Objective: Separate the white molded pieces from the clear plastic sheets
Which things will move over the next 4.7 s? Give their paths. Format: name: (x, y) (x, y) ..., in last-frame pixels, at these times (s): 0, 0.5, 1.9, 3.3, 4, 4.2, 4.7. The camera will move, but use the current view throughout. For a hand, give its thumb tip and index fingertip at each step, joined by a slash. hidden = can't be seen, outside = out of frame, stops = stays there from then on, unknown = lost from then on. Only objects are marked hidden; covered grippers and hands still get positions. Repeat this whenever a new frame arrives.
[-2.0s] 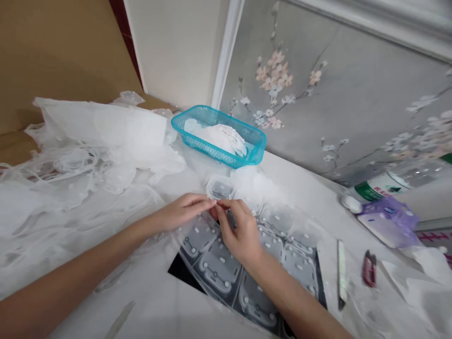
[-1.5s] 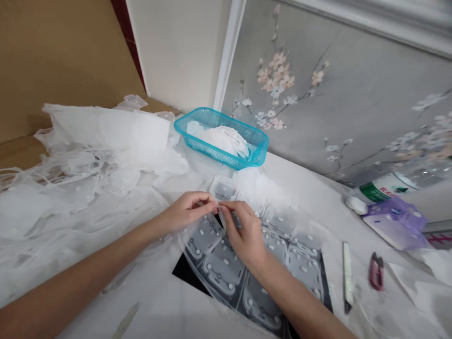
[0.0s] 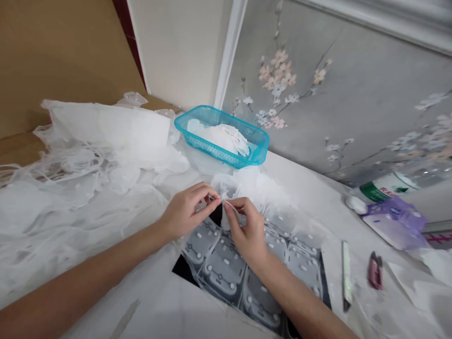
clear plastic sheet of molded pieces: (251, 266) (250, 266) (248, 260) (250, 255) (256, 257) (260, 255) (259, 253)
white molded piece: (227, 212) (230, 211) (246, 207) (240, 207) (257, 228) (271, 223) (332, 193)
left hand: (218, 202)/(218, 203) (214, 200)/(212, 204) (196, 192)/(190, 199) (220, 204)/(225, 206) (218, 212)/(228, 204) (219, 212)/(229, 205) (217, 209)/(225, 202)
right hand: (229, 207)/(226, 208) (237, 203)/(236, 207) (266, 201)/(262, 203) (245, 197)/(247, 197) (274, 219)/(269, 220) (289, 225)/(292, 231) (337, 196)/(340, 195)

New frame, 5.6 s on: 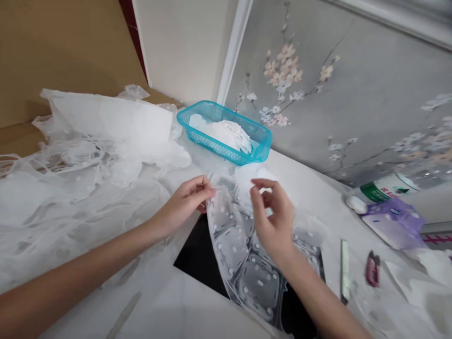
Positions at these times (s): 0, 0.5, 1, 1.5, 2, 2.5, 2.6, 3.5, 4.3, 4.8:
clear plastic sheet of molded pieces: (258, 252) (268, 248) (271, 249) stops
white molded piece: (222, 208) (221, 205) (223, 208) (227, 213) (224, 217) (224, 219) (224, 220) (228, 215) (223, 218) (222, 219)
left hand: (218, 193)/(209, 200) (227, 204)/(219, 198) (214, 210)/(220, 204) (223, 209)/(223, 204) (224, 209)/(221, 205) (221, 212)/(214, 209) (220, 212)/(212, 208) (209, 212)/(201, 207) (228, 205)/(223, 210) (227, 205)/(218, 215)
right hand: (253, 193)/(251, 185) (229, 207)/(230, 205) (233, 205)/(232, 205) (232, 214)/(230, 210) (228, 213)/(225, 219) (227, 214)/(225, 222) (228, 214)/(226, 223) (239, 213)/(239, 224) (230, 213)/(228, 215) (228, 211)/(224, 208)

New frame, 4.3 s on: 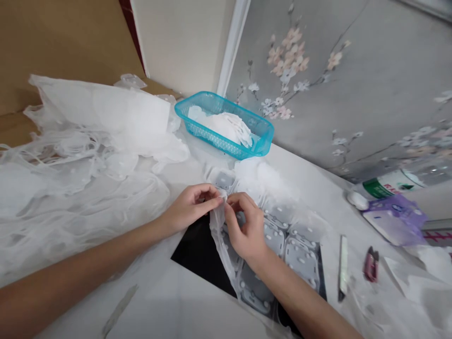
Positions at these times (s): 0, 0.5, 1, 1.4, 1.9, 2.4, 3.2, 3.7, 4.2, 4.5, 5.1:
white molded piece: (220, 213) (219, 213) (222, 211) (226, 208) (229, 205) (221, 214) (221, 212) (227, 209) (221, 213) (220, 219) (220, 218)
left hand: (226, 200)/(220, 205) (225, 200)/(215, 209) (223, 198)/(216, 208) (218, 195)/(212, 204) (216, 194)/(209, 203) (223, 192)/(223, 199) (222, 198)/(218, 204) (212, 195)/(207, 200) (219, 199)/(210, 202) (229, 207)/(217, 202) (223, 194)/(218, 203)
right hand: (227, 207)/(225, 210) (225, 205)/(222, 203) (232, 201)/(225, 200) (238, 197)/(232, 199) (243, 195)/(238, 199) (230, 202)/(222, 200) (228, 202)/(225, 196) (239, 197)/(236, 197) (226, 201)/(222, 199) (226, 206)/(221, 204) (227, 201)/(223, 202)

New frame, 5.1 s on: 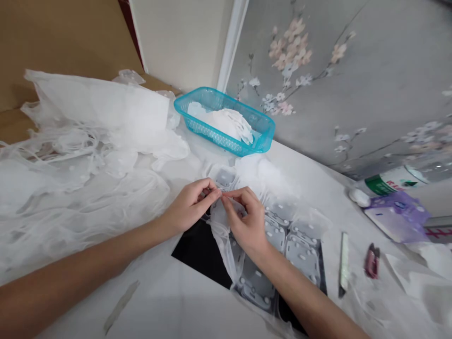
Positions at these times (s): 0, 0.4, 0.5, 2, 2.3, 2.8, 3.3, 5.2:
clear plastic sheet of molded pieces: (271, 241) (271, 242) (272, 242) (274, 242) (275, 242) (277, 242) (277, 242) (257, 250)
white molded piece: (220, 215) (221, 214) (225, 210) (227, 211) (232, 210) (235, 210) (234, 210) (225, 235)
left hand: (223, 191)/(218, 200) (219, 187)/(215, 197) (217, 185)/(214, 195) (219, 191)/(210, 199) (212, 197)/(201, 199) (207, 202)/(197, 199) (207, 205)/(216, 208) unknown
right hand: (227, 198)/(223, 199) (230, 198)/(227, 200) (232, 197)/(229, 200) (236, 193)/(233, 198) (243, 191)/(241, 196) (248, 190)/(245, 195) (248, 192)/(245, 194) (225, 210)/(214, 208)

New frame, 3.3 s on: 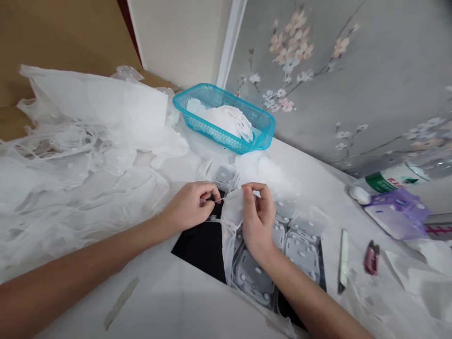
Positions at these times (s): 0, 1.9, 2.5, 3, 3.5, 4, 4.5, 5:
clear plastic sheet of molded pieces: (276, 239) (257, 247) (264, 256) (264, 255) (260, 252) (252, 250) stops
white molded piece: (234, 207) (224, 232) (225, 233) (225, 234) (226, 240) (223, 236) (223, 237) (226, 233)
right hand: (248, 189)/(244, 191) (224, 208)/(213, 205) (226, 208)/(215, 207) (230, 208)/(217, 208) (223, 207)/(219, 209) (214, 203)/(219, 208) (213, 214)/(212, 206) (225, 210)/(224, 197)

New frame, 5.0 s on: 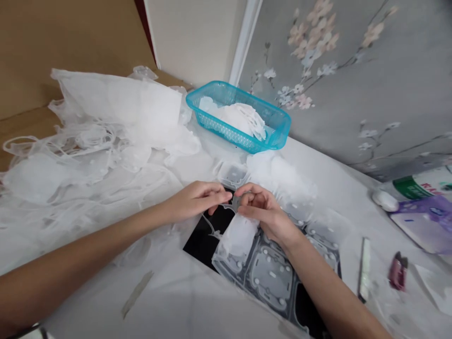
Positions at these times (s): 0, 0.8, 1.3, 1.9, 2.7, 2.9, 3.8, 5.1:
clear plastic sheet of molded pieces: (267, 250) (269, 251) (272, 262) (274, 268) (271, 246) (267, 242) (268, 240) (261, 256)
white molded piece: (239, 233) (243, 232) (245, 238) (259, 252) (279, 281) (282, 286) (285, 176) (288, 174)
white molded piece: hidden hidden hidden (248, 209) (248, 209) (248, 209) (248, 209) (239, 214)
left hand: (232, 196)/(224, 208) (232, 206)/(226, 214) (231, 205)/(226, 212) (230, 203)/(226, 209) (228, 202)/(225, 209) (228, 200)/(222, 207) (224, 226)/(221, 214) (235, 224)/(240, 211)
right hand: (238, 210)/(236, 196) (237, 212)/(234, 198) (252, 225)/(242, 215) (272, 245)/(258, 240) unknown

